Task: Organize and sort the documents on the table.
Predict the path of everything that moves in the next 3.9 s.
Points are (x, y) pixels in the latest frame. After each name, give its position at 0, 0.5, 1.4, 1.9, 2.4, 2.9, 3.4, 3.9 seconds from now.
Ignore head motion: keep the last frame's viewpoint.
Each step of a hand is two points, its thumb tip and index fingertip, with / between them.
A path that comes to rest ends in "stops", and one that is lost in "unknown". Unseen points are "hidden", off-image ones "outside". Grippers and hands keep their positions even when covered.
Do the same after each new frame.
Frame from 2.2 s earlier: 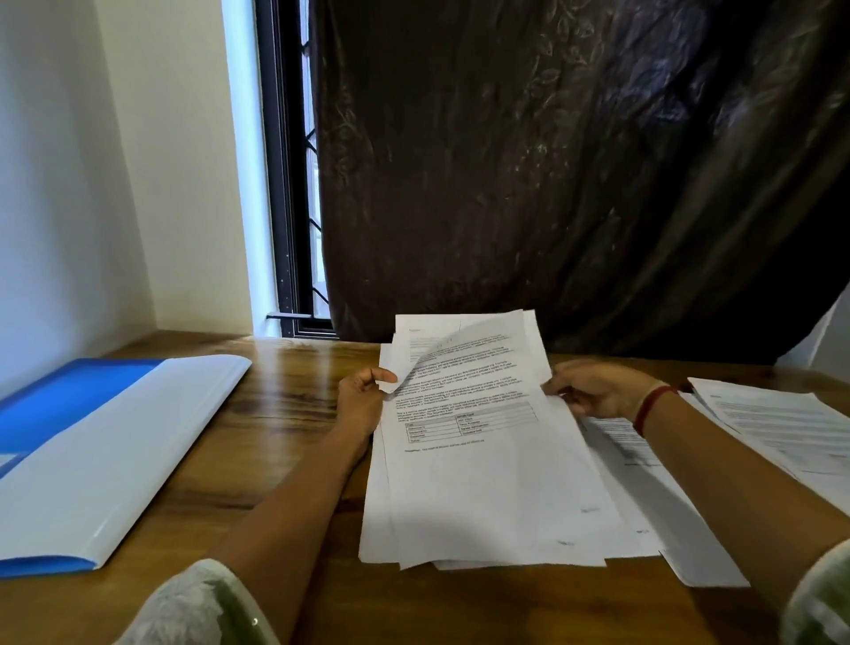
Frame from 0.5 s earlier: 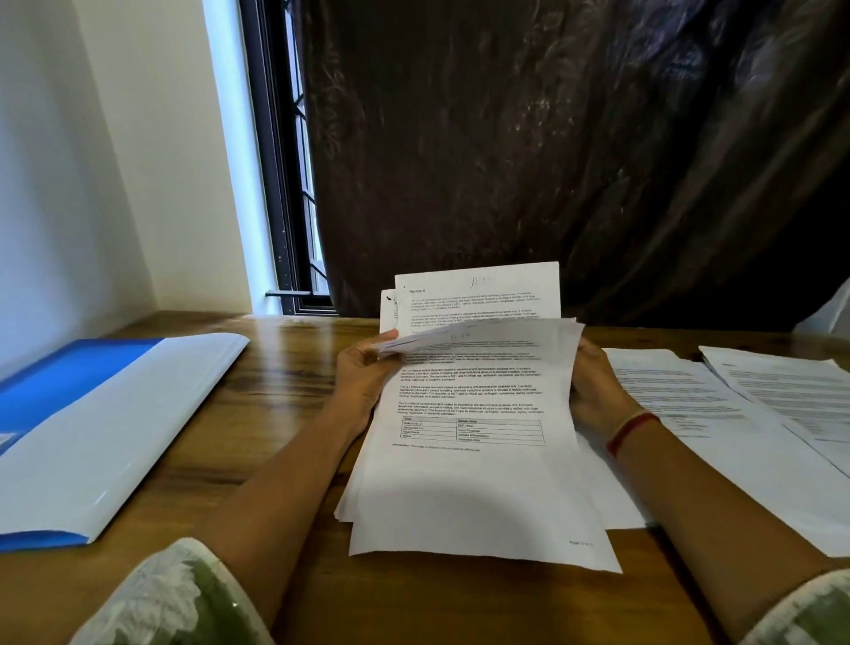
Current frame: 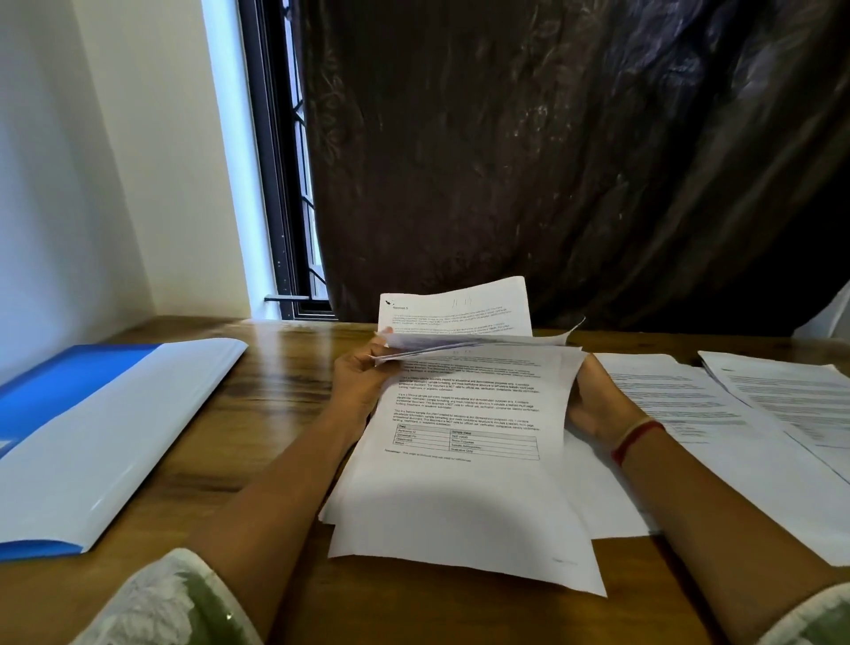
stack of printed white papers: (467, 439) (468, 442) (459, 413) (469, 419) (472, 414) (472, 432) (478, 441) (478, 429)
left hand: (406, 366)/(407, 342) (406, 370)/(404, 357) (393, 366)/(407, 349) (396, 367)/(399, 361) (384, 377)/(384, 357) (389, 373)/(395, 374) (405, 368)/(404, 356) (423, 379)/(416, 343)
right hand: (539, 343)/(516, 347) (559, 321)/(516, 328) (495, 374)/(493, 335) (522, 351)/(542, 344) (536, 339)/(535, 338) (546, 326)/(521, 337) (547, 338)/(561, 345) (548, 331)/(534, 336)

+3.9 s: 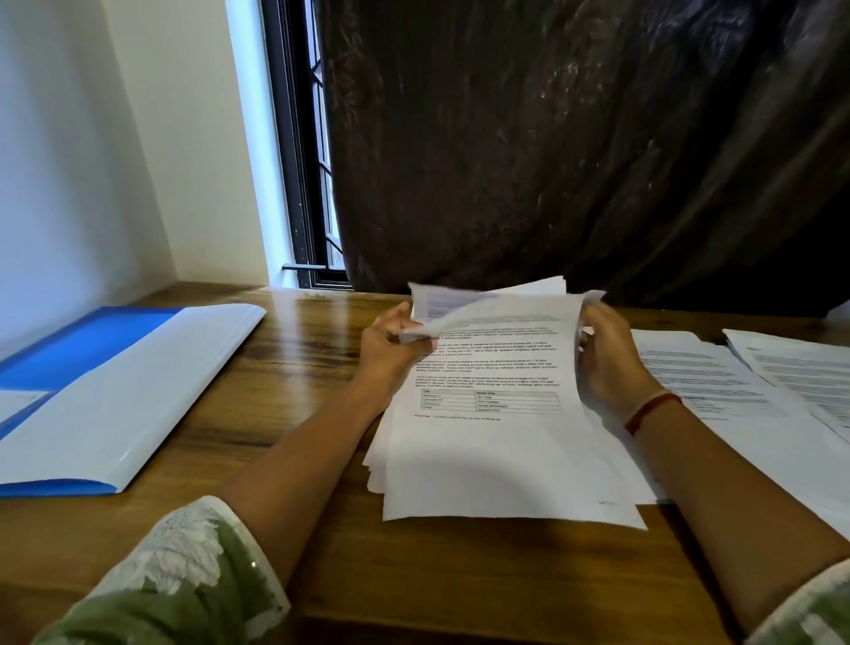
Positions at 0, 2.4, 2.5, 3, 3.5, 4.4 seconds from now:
stack of printed white papers: (491, 398) (488, 395) (488, 395) (485, 397) (488, 395) (471, 352)
left hand: (438, 347)/(432, 311) (401, 318)/(413, 333) (403, 321)/(409, 321) (417, 333)/(423, 342) (416, 333)/(423, 339) (407, 322)/(400, 302)
right hand: (567, 301)/(553, 307) (572, 303)/(583, 298) (570, 303)/(577, 301) (593, 291)/(547, 307) (554, 297)/(564, 283) (532, 333)/(519, 310)

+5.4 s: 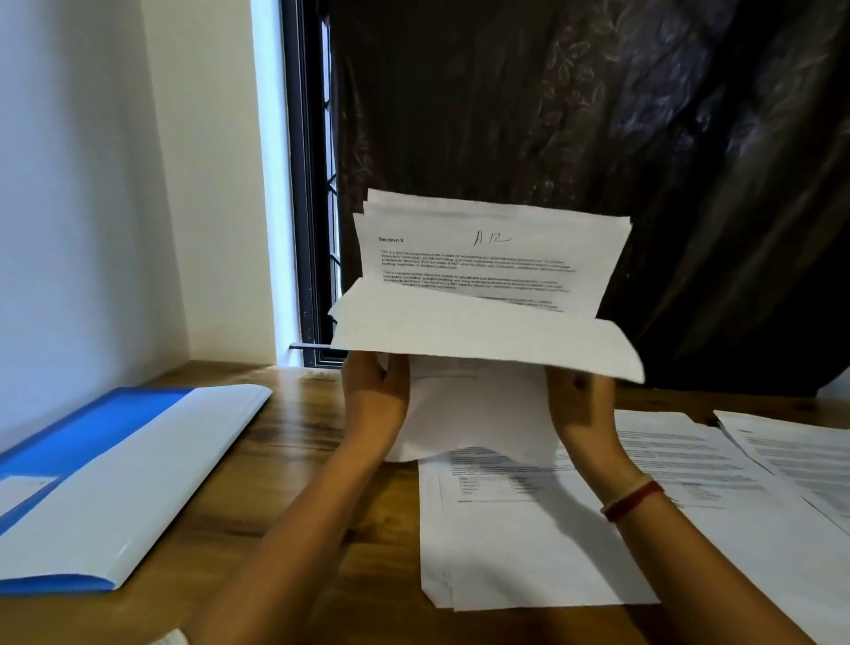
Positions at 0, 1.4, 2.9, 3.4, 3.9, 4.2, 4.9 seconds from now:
stack of printed white papers: (481, 332) (490, 337) (494, 404) (502, 445) (457, 488) (470, 503) (472, 501)
left hand: (397, 339)/(391, 318) (400, 380)/(411, 355) (410, 412)/(426, 400) (419, 434)/(429, 442) (375, 422)/(397, 419) (394, 424)/(418, 419) (394, 421)/(402, 421)
right hand: (549, 350)/(552, 326) (554, 368)/(563, 342) (567, 401)/(550, 391) (573, 408)/(557, 402) (525, 435)/(507, 430) (528, 425)/(516, 420) (541, 427)/(537, 419)

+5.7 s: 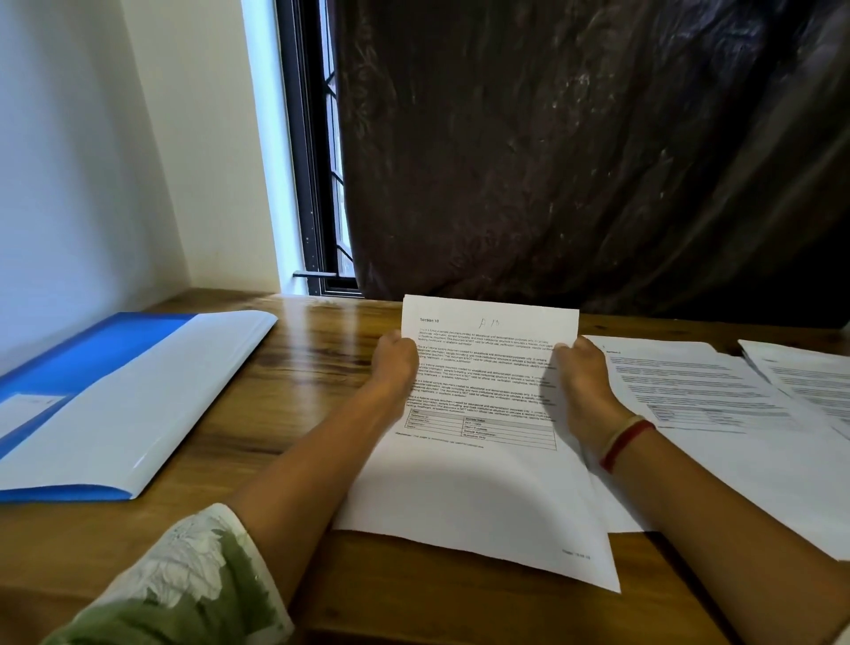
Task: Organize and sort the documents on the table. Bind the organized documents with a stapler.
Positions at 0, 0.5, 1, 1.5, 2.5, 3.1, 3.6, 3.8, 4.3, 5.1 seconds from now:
stack of printed white papers: (481, 426) (493, 462) (518, 489) (517, 497) (519, 503) (516, 483) (714, 501) (795, 534) (772, 534) (567, 494)
small blue stapler: hidden hidden hidden hidden hidden hidden outside outside outside (688, 319)
left hand: (407, 354)/(429, 349) (449, 352)/(464, 357) (480, 360)/(488, 352) (480, 373)/(494, 370) (486, 378)/(486, 364) (529, 327)/(537, 348) (802, 346)/(821, 372) outside outside (563, 346)/(568, 363)
right hand: (555, 348)/(541, 341) (501, 332)/(513, 298) (524, 330)/(514, 331) (510, 346)/(505, 332) (507, 343)/(505, 351) (560, 318)/(556, 325) outside outside outside (666, 328)/(662, 304)

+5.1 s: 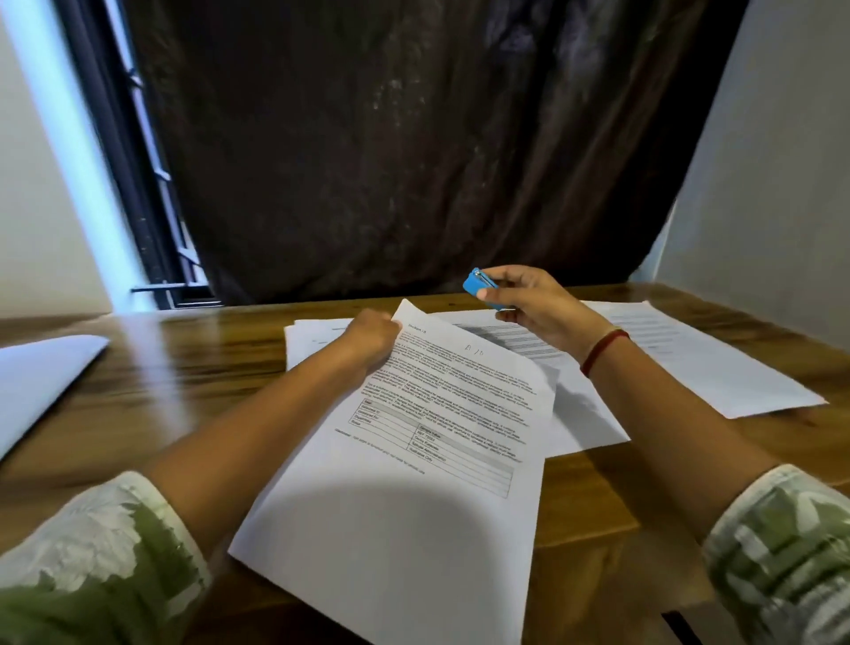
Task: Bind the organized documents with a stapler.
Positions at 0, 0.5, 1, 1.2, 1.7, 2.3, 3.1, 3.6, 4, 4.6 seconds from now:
stack of printed white papers: (418, 450) (367, 484) (368, 490) (368, 490) (367, 490) (368, 497) stops
small blue stapler: (483, 286) (354, 312) (352, 331) (351, 335) (351, 335) (370, 328) (355, 330) (345, 340) (347, 342) (357, 337)
left hand: (401, 322)/(409, 337) (340, 359)/(350, 363) (343, 357)/(355, 359) (344, 358)/(353, 357) (345, 359)/(356, 365) (345, 365)/(359, 373) (345, 371)/(350, 387) (343, 369)/(351, 386) (345, 369)/(351, 383) (345, 369)/(356, 379)
right hand: (477, 295)/(476, 276) (355, 317)/(359, 311) (361, 328)/(361, 335) (354, 334)/(355, 339) (353, 327)/(352, 338) (364, 332)/(369, 327) (349, 334)/(357, 331) (329, 320)/(339, 357) (343, 333)/(349, 350) (353, 329)/(355, 341)

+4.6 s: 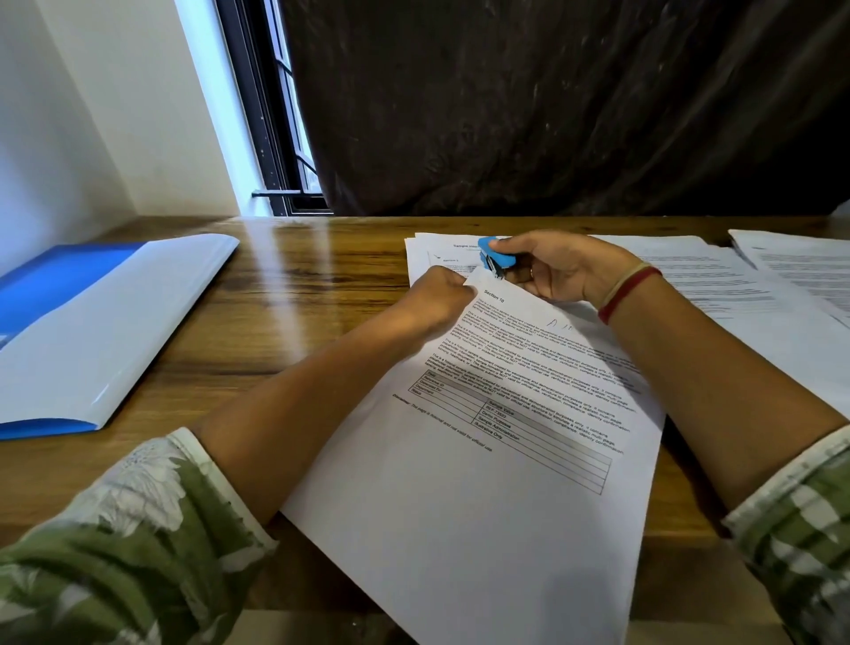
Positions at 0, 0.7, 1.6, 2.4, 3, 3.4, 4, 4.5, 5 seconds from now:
small blue stapler: (497, 254) (502, 247) (512, 243) (498, 249) (488, 250) (482, 252) (486, 255) (480, 259) (534, 235)
left hand: (474, 291)/(483, 304) (472, 289)/(487, 299) (485, 291)/(480, 292) (481, 296)/(484, 303) (479, 298)/(481, 305) (473, 298)/(473, 306) (476, 294)/(476, 296) (474, 296)/(464, 295) (470, 297)/(476, 299)
right hand: (485, 246)/(485, 260) (490, 232)/(491, 244) (501, 243)/(505, 239) (485, 246)/(503, 258) (477, 247)/(489, 262) (477, 253)/(477, 241) (473, 254)/(473, 267) (460, 261)/(467, 272) (522, 236)/(511, 230)

